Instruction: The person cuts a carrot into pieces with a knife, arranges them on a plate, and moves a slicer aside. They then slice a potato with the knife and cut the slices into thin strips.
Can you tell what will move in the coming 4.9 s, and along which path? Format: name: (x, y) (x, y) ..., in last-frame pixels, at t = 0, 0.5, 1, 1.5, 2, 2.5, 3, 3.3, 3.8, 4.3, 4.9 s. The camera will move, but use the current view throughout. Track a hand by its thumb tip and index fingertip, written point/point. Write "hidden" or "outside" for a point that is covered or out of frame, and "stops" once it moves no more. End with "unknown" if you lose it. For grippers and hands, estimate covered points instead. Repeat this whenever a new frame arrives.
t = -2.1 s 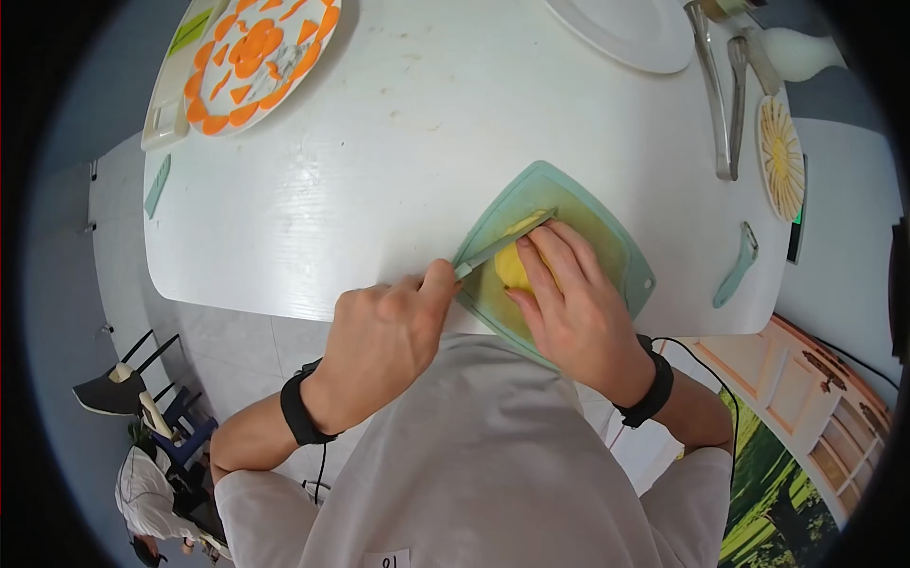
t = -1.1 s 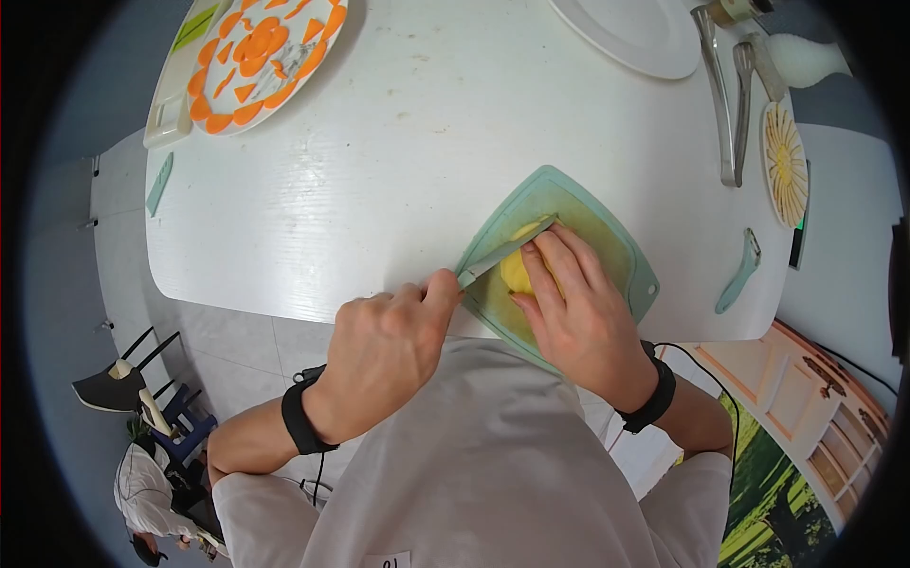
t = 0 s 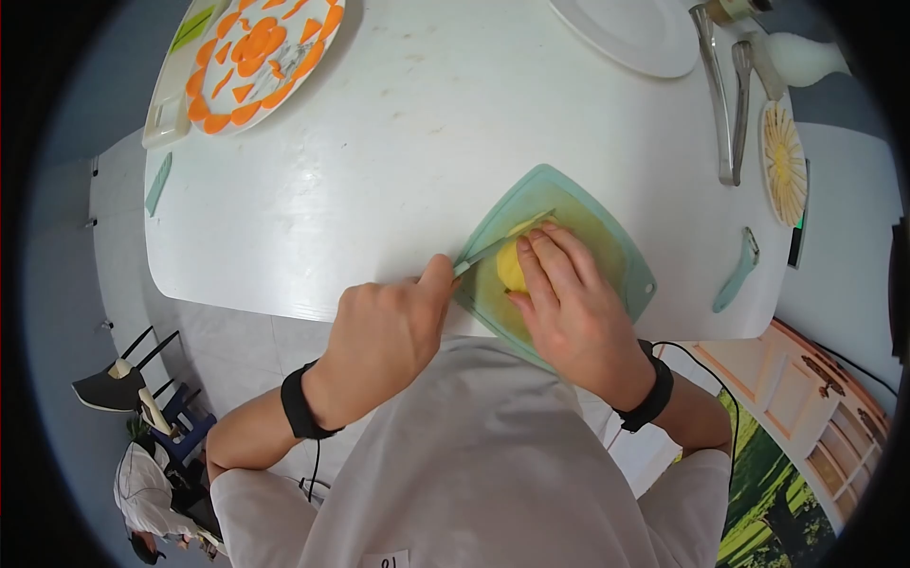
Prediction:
mint green knife: (481, 256) (485, 260) (482, 263) (481, 267) (488, 259) (493, 252) (490, 265) (483, 269) (492, 260) (501, 247) (504, 249)
left hand: (441, 286)/(427, 292) (446, 295)/(426, 306) (440, 299)/(421, 310) (439, 300)/(419, 314) (445, 294)/(427, 304) (453, 286)/(436, 293) (453, 298)/(434, 306) (446, 302)/(423, 313) (449, 294)/(431, 303) (444, 282)/(437, 287) (444, 286)/(450, 282)

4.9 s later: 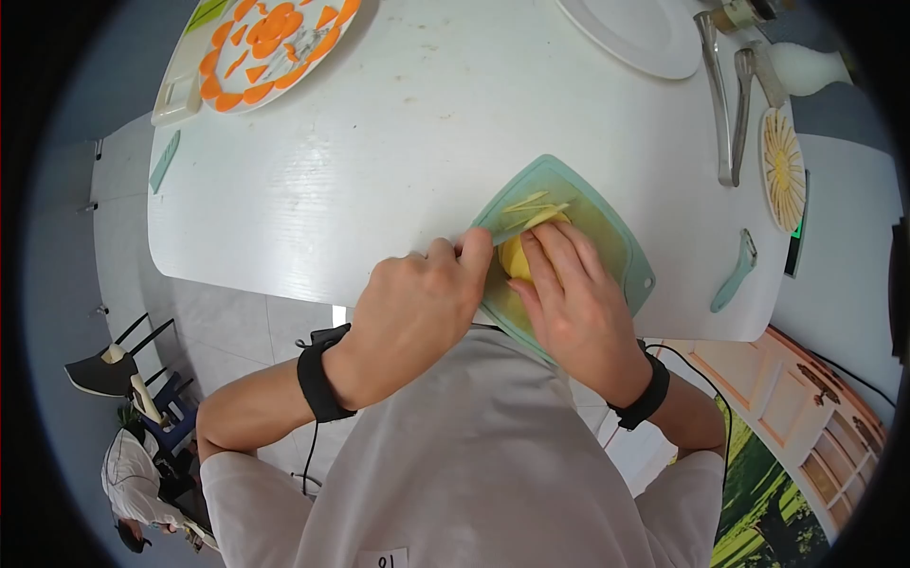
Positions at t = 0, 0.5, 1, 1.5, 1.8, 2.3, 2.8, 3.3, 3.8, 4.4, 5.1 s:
left hand: (445, 269)/(452, 264) (437, 276)/(446, 269) (459, 267)/(462, 256) (437, 285)/(446, 278) (443, 283)/(450, 271) (454, 282)/(457, 273) (448, 283)/(450, 272) (461, 274)/(461, 266) (453, 278)/(452, 268) stops

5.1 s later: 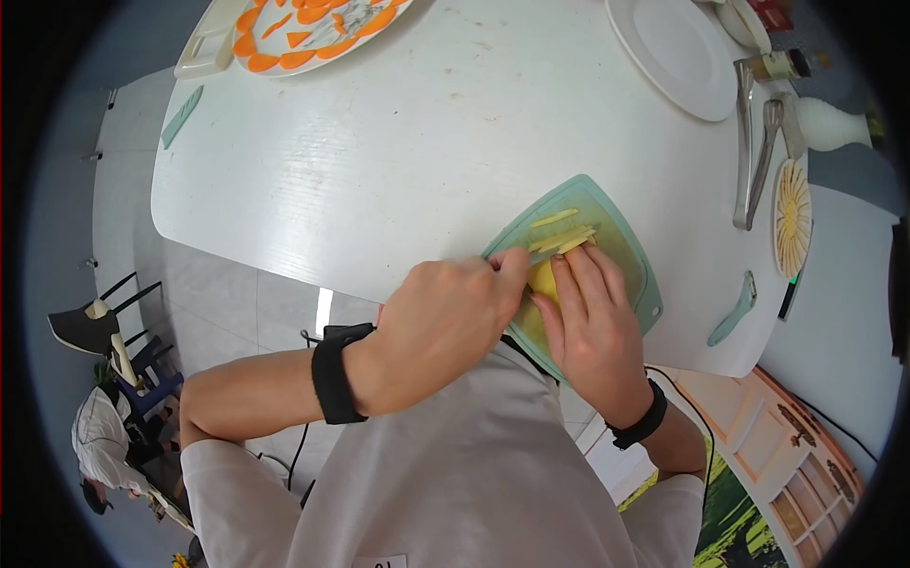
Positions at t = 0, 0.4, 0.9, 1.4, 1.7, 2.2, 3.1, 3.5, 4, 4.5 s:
mint green knife: (540, 256) (539, 247) (534, 242) (525, 266) (527, 268) (532, 257) (531, 263) (534, 262) (545, 249) (539, 260)
left hand: (480, 287)/(488, 278) (478, 285)/(487, 275) (473, 287)/(481, 275) (464, 297)/(471, 291) (466, 298)/(473, 291) (474, 293)/(484, 279) (469, 296)/(477, 287) (479, 296)/(485, 286) (481, 288)/(494, 274) (479, 293)/(487, 281)

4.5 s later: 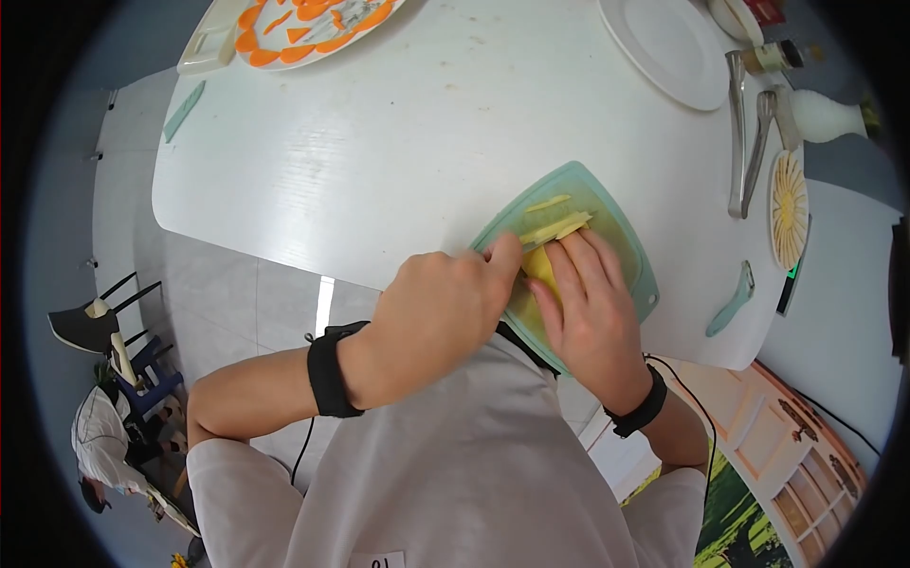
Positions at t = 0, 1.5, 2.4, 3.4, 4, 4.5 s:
mint green knife: (532, 244) (542, 238) (532, 229) (515, 245) (512, 247) (505, 253)
left hand: (473, 278)/(481, 265) (478, 274)/(489, 263) (483, 270)/(484, 257) (463, 281)/(465, 272) (468, 282)/(465, 276) (455, 288)/(458, 282)

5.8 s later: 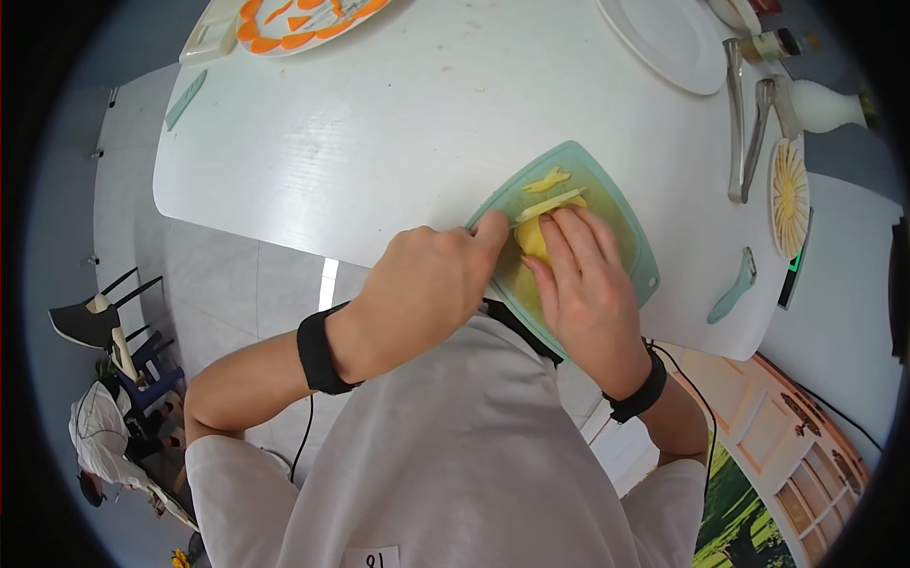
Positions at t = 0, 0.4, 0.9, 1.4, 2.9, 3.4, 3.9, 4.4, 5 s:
mint green knife: (520, 219) (521, 227) (531, 217) (533, 202) (522, 225) (522, 225) (524, 217) (525, 205) (535, 211)
left hand: (466, 255)/(470, 240) (462, 263)/(471, 251) (471, 258)/(484, 241) (479, 245)/(486, 229) (465, 260)/(474, 247) (463, 263)/(475, 246) (465, 259)/(477, 241) (475, 246)/(477, 233) (476, 252)/(486, 236)

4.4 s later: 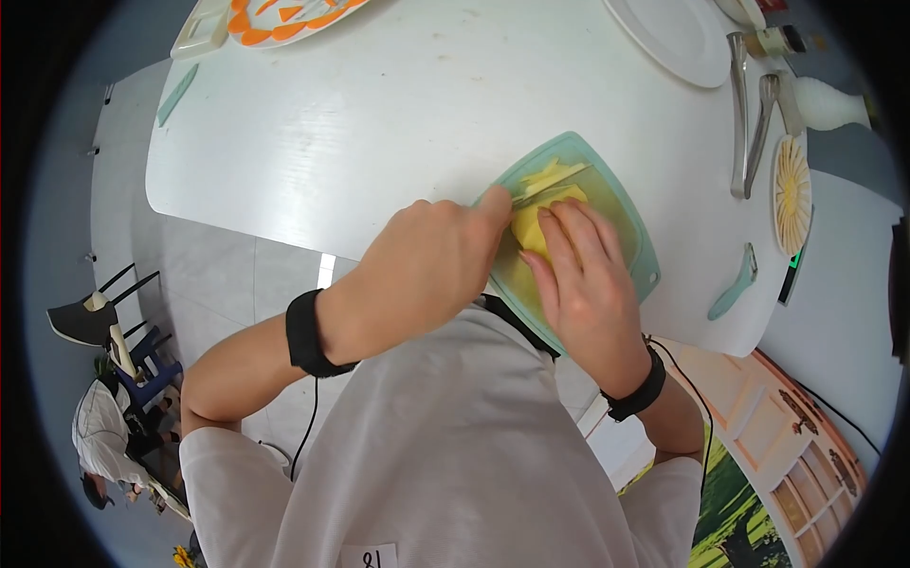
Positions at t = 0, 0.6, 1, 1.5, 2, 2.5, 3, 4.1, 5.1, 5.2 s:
mint green knife: (523, 197) (534, 205) (527, 208) (534, 195) (516, 221) (522, 214) (518, 219) (527, 198) (521, 209) (526, 210)
left hand: (471, 240)/(473, 227) (472, 246)/(482, 230) (465, 250)/(477, 233) (482, 237)/(485, 221) (455, 260)/(465, 243) (458, 253)/(472, 236) (453, 259)/(468, 240) (489, 229)/(481, 223) (462, 255)/(470, 239) (470, 254)/(478, 238)

